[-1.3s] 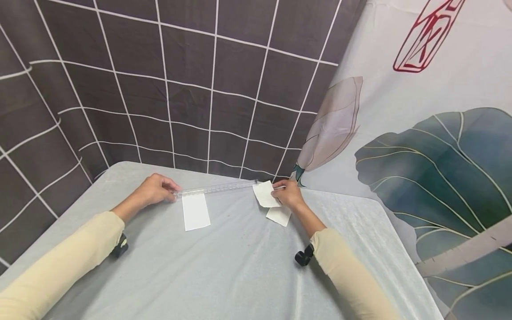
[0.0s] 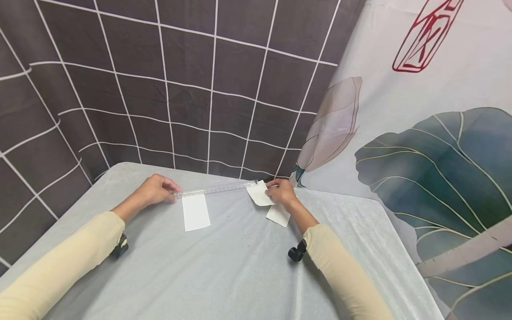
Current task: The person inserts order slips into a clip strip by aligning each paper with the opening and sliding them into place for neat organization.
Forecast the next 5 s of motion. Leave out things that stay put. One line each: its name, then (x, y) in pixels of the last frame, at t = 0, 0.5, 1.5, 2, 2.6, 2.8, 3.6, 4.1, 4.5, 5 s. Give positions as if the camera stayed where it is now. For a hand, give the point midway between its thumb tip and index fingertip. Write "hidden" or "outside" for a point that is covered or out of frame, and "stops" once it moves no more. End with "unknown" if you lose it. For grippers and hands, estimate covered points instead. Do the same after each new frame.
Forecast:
white paper slip with rounded corner: (259, 194) (256, 195) (251, 195) (249, 196) (244, 198) (242, 199) (233, 201) (229, 201) (227, 202) (222, 202)
right hand: (270, 191) (266, 192) (260, 192) (257, 193) (252, 193) (250, 194) (242, 195) (237, 196) (235, 196) (231, 196)

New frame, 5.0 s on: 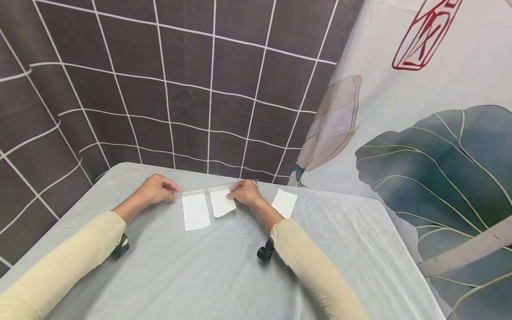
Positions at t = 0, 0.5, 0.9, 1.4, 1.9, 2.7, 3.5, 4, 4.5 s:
right hand: (231, 196) (230, 196) (234, 196) (241, 199) (253, 202) (273, 204) (292, 208) stops

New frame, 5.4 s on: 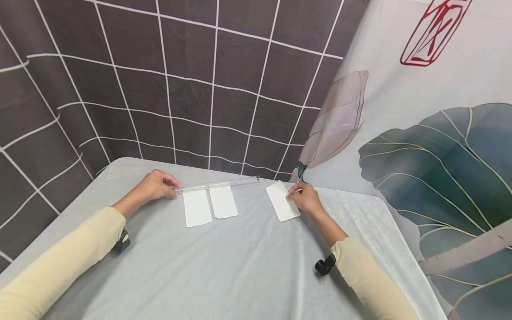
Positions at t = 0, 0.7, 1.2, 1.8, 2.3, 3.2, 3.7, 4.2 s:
white paper order slip: (282, 201) (274, 193) (270, 190) (266, 190) (263, 191) (255, 192) (251, 194) (247, 195)
right hand: (293, 196) (284, 190) (280, 189) (276, 188) (272, 189) (263, 190) (259, 190) (256, 190)

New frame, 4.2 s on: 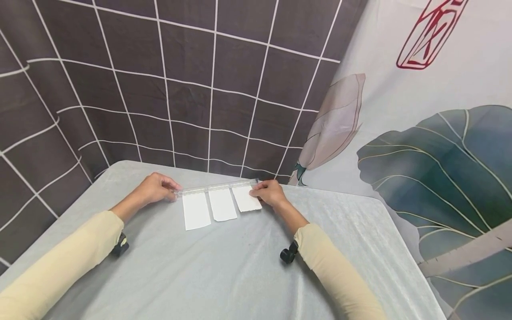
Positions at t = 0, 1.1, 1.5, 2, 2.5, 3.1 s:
clear plastic clip strip: (218, 187) (218, 187) (222, 187) (237, 187) (251, 188) (251, 188)
white paper order slip: (196, 210) (196, 211) (199, 209) (211, 204) (224, 202) (225, 202)
white paper slip with rounded corner: (222, 204) (222, 204) (224, 204) (237, 204) (250, 205) (251, 205)
white paper order slip: (246, 197) (246, 200) (249, 202) (261, 204) (274, 207) (275, 208)
left hand: (178, 195) (177, 195) (181, 192) (198, 186) (214, 184) (215, 185)
right hand: (255, 193) (259, 183) (263, 184) (280, 189) (293, 194) (295, 194)

